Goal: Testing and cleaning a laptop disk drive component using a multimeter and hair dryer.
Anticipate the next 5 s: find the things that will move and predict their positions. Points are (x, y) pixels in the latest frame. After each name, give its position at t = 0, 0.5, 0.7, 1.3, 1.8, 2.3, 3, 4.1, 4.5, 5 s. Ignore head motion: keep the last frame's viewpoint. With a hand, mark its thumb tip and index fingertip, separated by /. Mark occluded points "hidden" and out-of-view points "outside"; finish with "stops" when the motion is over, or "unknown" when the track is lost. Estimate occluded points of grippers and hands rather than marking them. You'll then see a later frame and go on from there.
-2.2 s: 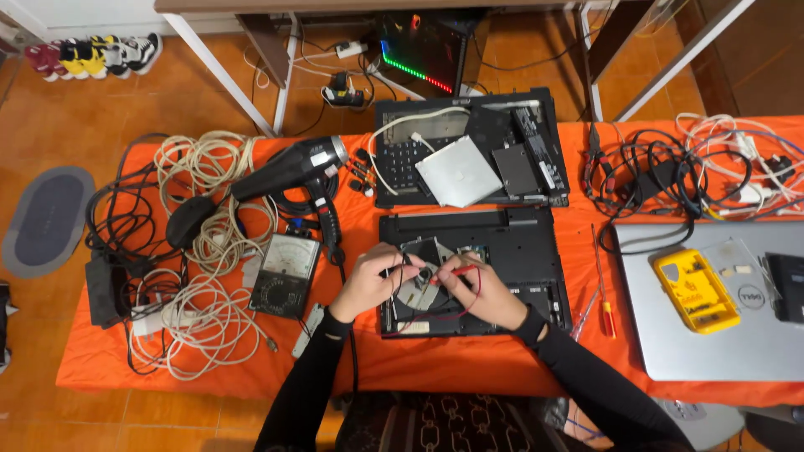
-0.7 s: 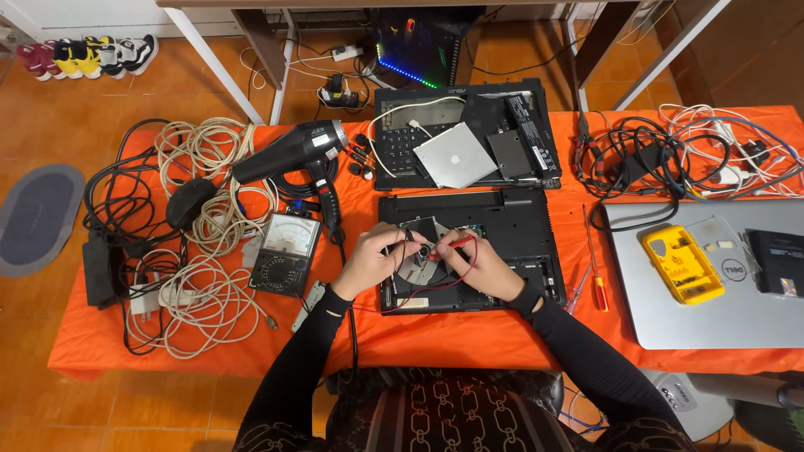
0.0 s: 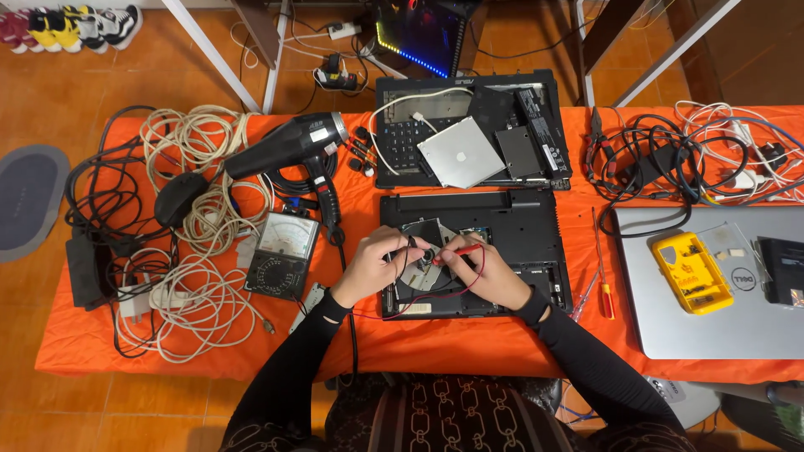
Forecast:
left hand: (420, 252)/(425, 245) (420, 252)/(423, 244) (419, 254)/(423, 246) (417, 250)/(416, 245) (420, 258)/(414, 259) stops

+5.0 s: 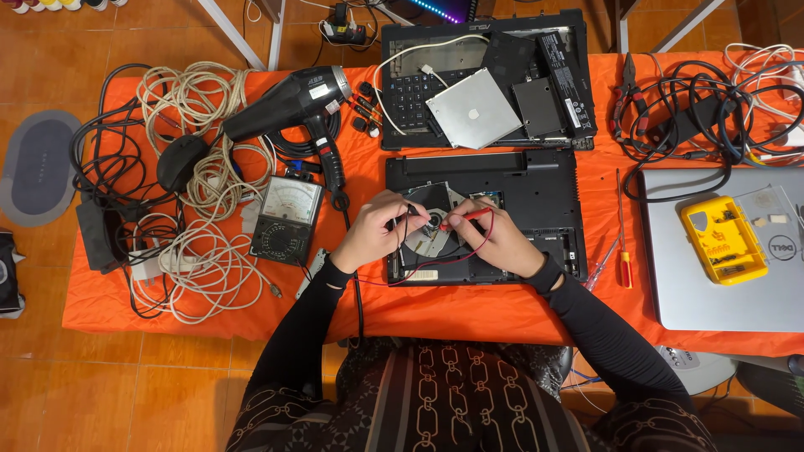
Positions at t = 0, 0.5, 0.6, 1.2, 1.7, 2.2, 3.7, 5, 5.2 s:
red multimeter probe: (466, 216) (467, 215) (467, 215) (467, 216) (467, 216) (467, 214) (465, 222) (174, 155) (192, 154)
black multimeter probe: (412, 210) (413, 209) (413, 209) (413, 210) (413, 210) (413, 211) (408, 215) (163, 166) (185, 161)
left hand: (423, 220)/(423, 217) (423, 220)/(423, 218) (423, 221)/(423, 218) (423, 221)/(423, 219) (423, 220)/(424, 217) (424, 222)/(424, 216) (422, 224)/(422, 218) (146, 164)/(143, 160) (170, 160)/(163, 158)
right hand: (453, 220)/(451, 225) (453, 220)/(451, 223) (453, 220)/(451, 224) (453, 219)/(451, 224) (453, 220)/(450, 225) (454, 217)/(450, 225) (453, 225)/(449, 225) (493, 236)/(489, 200) (499, 234)/(493, 203)

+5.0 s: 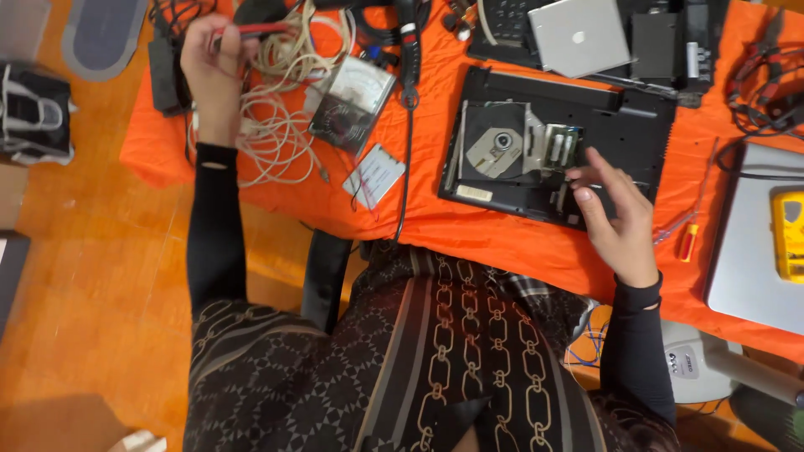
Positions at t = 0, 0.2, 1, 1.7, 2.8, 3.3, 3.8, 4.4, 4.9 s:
black and silver optical disk drive: (499, 142) (499, 142) (511, 137) (526, 144) (543, 62) (534, 56) (543, 61) (536, 59) (534, 52)
red multimeter probe: (258, 29) (273, 33) (304, 35) stops
black multimeter probe: (246, 38) (267, 38) (287, 54) stops
left hand: (230, 31)/(227, 25) (252, 33)/(245, 30) (461, 87)/(472, 52) (497, 81)/(502, 62) (524, 110)/(512, 46) (515, 121)/(502, 48) (521, 130)/(512, 58) (518, 129)/(508, 54) (516, 130)/(514, 59)
right hand: (579, 191)/(590, 150) (585, 190)/(591, 155) (511, 193)/(545, 96) (509, 202)/(520, 109) (593, 92)/(627, 8) (555, 107)/(551, 67) (557, 108)/(553, 67) (569, 107)/(556, 75) (564, 118)/(543, 84)

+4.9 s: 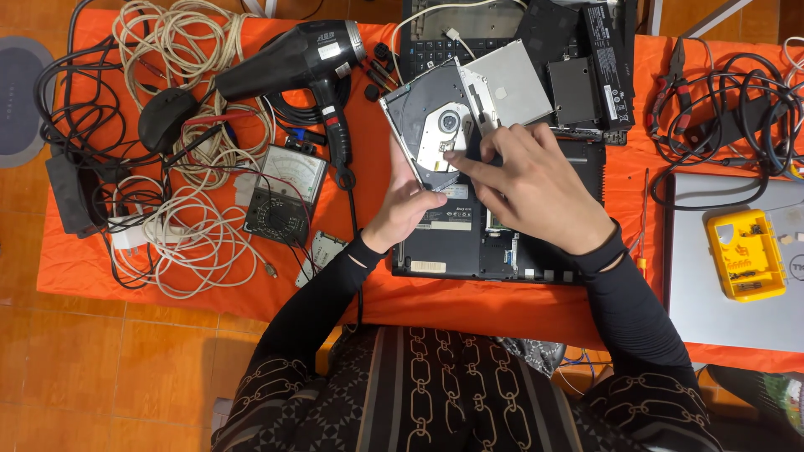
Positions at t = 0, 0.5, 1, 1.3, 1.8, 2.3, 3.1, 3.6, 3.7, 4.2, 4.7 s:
black and silver optical disk drive: (438, 127) (435, 126) (441, 132) (439, 129) (440, 130) (452, 145) (469, 141) (465, 143) (462, 147) (466, 146) (475, 147)
left hand: (439, 197)/(426, 126) (438, 197)/(420, 122) (437, 201)/(425, 124) (438, 200)/(425, 125) (436, 198)/(418, 120) (451, 167)/(432, 123) (449, 180)/(442, 122) (455, 169)/(444, 121) (457, 165)/(443, 120) (458, 165)/(439, 120) (474, 188)/(452, 125)
right hand: (480, 186)/(452, 157) (475, 198)/(448, 173) (487, 188)/(456, 156) (486, 195)/(451, 171) (499, 185)/(455, 158) (498, 181)/(510, 118) (492, 194)/(499, 143) (482, 200)/(495, 148) (480, 202)/(493, 148) (508, 172)/(529, 133) (491, 178)/(485, 151)

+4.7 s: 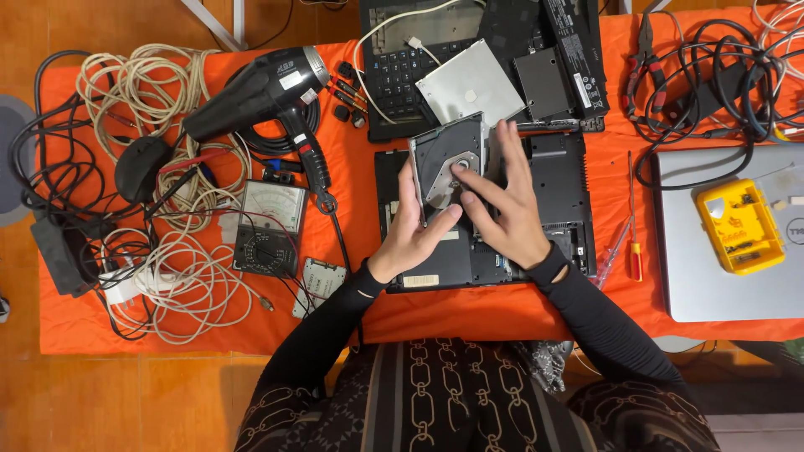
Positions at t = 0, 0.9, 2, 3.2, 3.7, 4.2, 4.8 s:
black and silver optical disk drive: (450, 166) (446, 166) (447, 166) (440, 176) (441, 174) (331, 129) (210, 123)
black hair dryer: (265, 92) (265, 92) (265, 92) (265, 92) (265, 92) (265, 92) (292, 60)
left hand: (453, 207)/(423, 147) (446, 205)/(419, 147) (441, 200)/(418, 146) (434, 184)/(432, 159) (439, 189)/(431, 157) (307, 156)/(310, 119) (180, 167)/(188, 127)
right hand: (470, 194)/(459, 169) (467, 202)/(463, 174) (468, 200)/(464, 175) (474, 194)/(482, 165) (478, 191)/(483, 165) (478, 171)/(470, 146) (279, 132)/(300, 117)

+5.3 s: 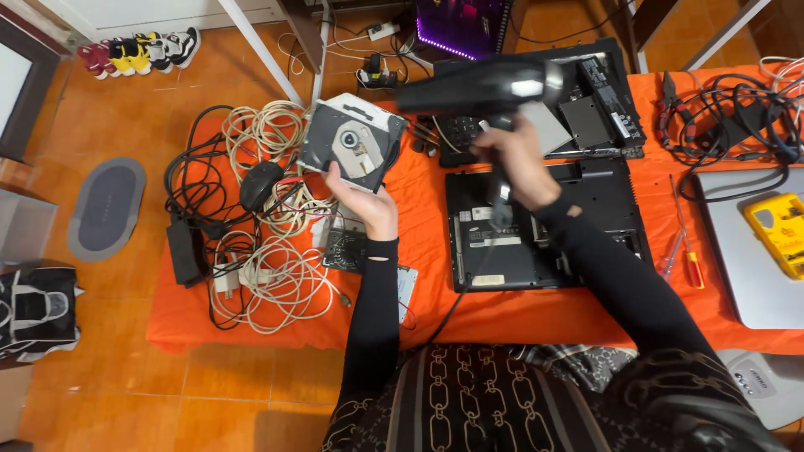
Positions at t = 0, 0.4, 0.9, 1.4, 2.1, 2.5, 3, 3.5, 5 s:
black and silver optical disk drive: (353, 142) (440, 147) (451, 160) (455, 158) (460, 153) (465, 155) stops
black hair dryer: (487, 88) (595, 133) (624, 156) (620, 171) (608, 170) (605, 171) (602, 172) (597, 177) (597, 177)
left hand: (330, 168)/(332, 144) (406, 161)/(416, 139) (421, 176)/(439, 157) (429, 170)/(449, 148) (435, 172)/(459, 145) (431, 172)/(456, 145) (412, 174)/(449, 146) (418, 177)/(451, 146) (415, 178)/(456, 151)
right hand: (482, 137)/(489, 126) (581, 183)/(582, 176) (612, 201)/(608, 194) (605, 215)/(601, 204) (594, 206)/(594, 206) (594, 204)/(592, 206) (591, 204)/(587, 206) (585, 211)/(580, 214) (586, 210)/(582, 211)

